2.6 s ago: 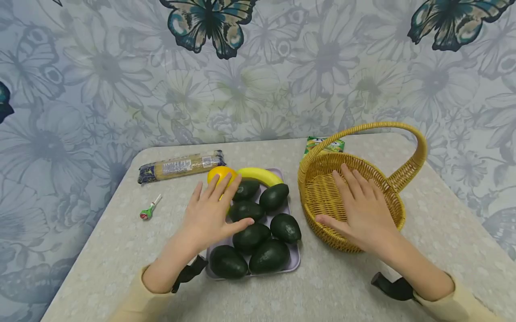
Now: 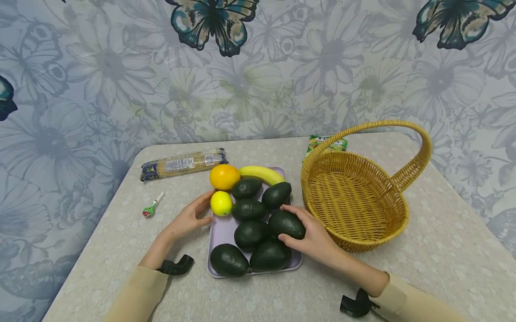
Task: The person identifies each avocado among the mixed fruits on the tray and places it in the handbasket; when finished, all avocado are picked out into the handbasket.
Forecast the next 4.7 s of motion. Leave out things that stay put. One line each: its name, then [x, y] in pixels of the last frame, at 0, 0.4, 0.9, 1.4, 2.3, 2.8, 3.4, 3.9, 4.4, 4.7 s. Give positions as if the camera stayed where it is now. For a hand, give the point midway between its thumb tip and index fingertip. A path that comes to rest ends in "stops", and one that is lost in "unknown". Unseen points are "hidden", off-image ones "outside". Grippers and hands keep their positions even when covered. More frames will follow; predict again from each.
dark green avocado: [287, 224] [295, 219] [339, 205] [341, 219] [352, 229] stops
dark green avocado: [270, 255] [270, 255] [270, 255] [270, 255] [270, 255] [270, 255] [270, 255] [272, 254] [275, 247] [294, 225]
right hand: [274, 221] [283, 216] [325, 202] [326, 216] [335, 206] [290, 230] [268, 247] [266, 250] [271, 244] [292, 223]

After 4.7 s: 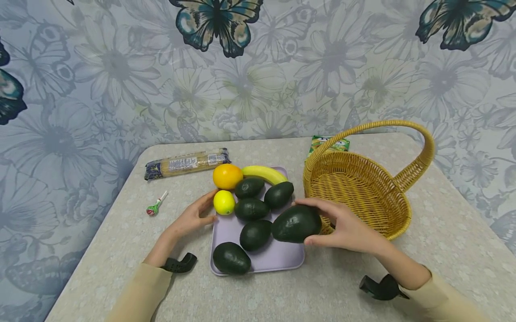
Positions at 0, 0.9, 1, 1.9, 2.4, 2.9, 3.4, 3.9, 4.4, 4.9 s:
dark green avocado: [297, 224] [332, 193] [334, 195] [334, 207] stops
dark green avocado: [256, 235] [256, 235] [256, 235] [256, 235] [256, 235] [256, 235] [256, 235] [260, 239] [264, 244] [273, 225]
right hand: [294, 222] [328, 192] [328, 194] [326, 202] [330, 189] [280, 216] [243, 232] [247, 238] [253, 244] [263, 225]

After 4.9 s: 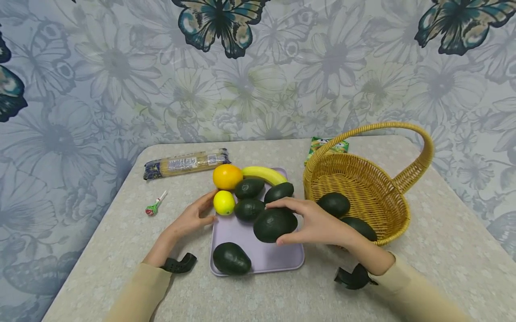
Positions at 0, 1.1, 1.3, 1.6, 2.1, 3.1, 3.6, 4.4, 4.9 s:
dark green avocado: [275, 224] [367, 185] [372, 188] [372, 193] [372, 197] stops
right hand: [265, 225] [354, 185] [357, 188] [357, 193] [357, 199] [355, 200] [322, 221] [236, 248] [219, 256]

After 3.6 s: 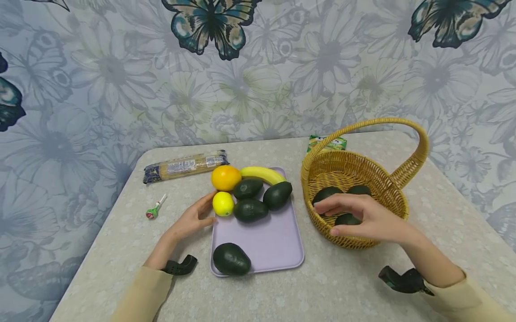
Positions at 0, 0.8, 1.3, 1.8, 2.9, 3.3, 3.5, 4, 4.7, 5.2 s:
dark green avocado: [231, 259] [231, 259] [229, 260] [226, 263] [340, 198] [345, 202] [341, 207] [339, 209] stops
right hand: [318, 220] [235, 249] [219, 257] [216, 261] [331, 196] [334, 199] [331, 204] [326, 207] [324, 200] [260, 203]

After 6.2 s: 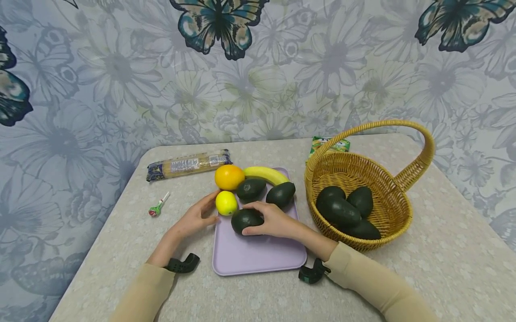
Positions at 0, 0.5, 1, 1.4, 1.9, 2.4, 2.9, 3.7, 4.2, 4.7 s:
dark green avocado: [248, 221] [244, 242] [259, 239] [327, 198] [385, 183] [390, 205] [391, 213] [384, 218] stops
right hand: [237, 219] [233, 241] [248, 238] [314, 197] [373, 181] [375, 201] [374, 209] [362, 188] [278, 198] [269, 187]

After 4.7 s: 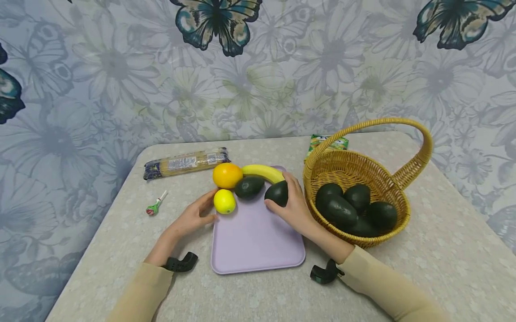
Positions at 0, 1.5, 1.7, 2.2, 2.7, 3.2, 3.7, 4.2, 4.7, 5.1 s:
dark green avocado: [278, 194] [253, 241] [251, 248] [286, 211] [365, 172] [379, 173] [376, 181] [375, 190] [378, 186] [378, 184]
right hand: [268, 185] [241, 242] [238, 249] [274, 212] [350, 171] [366, 169] [363, 177] [361, 187] [362, 182] [364, 179]

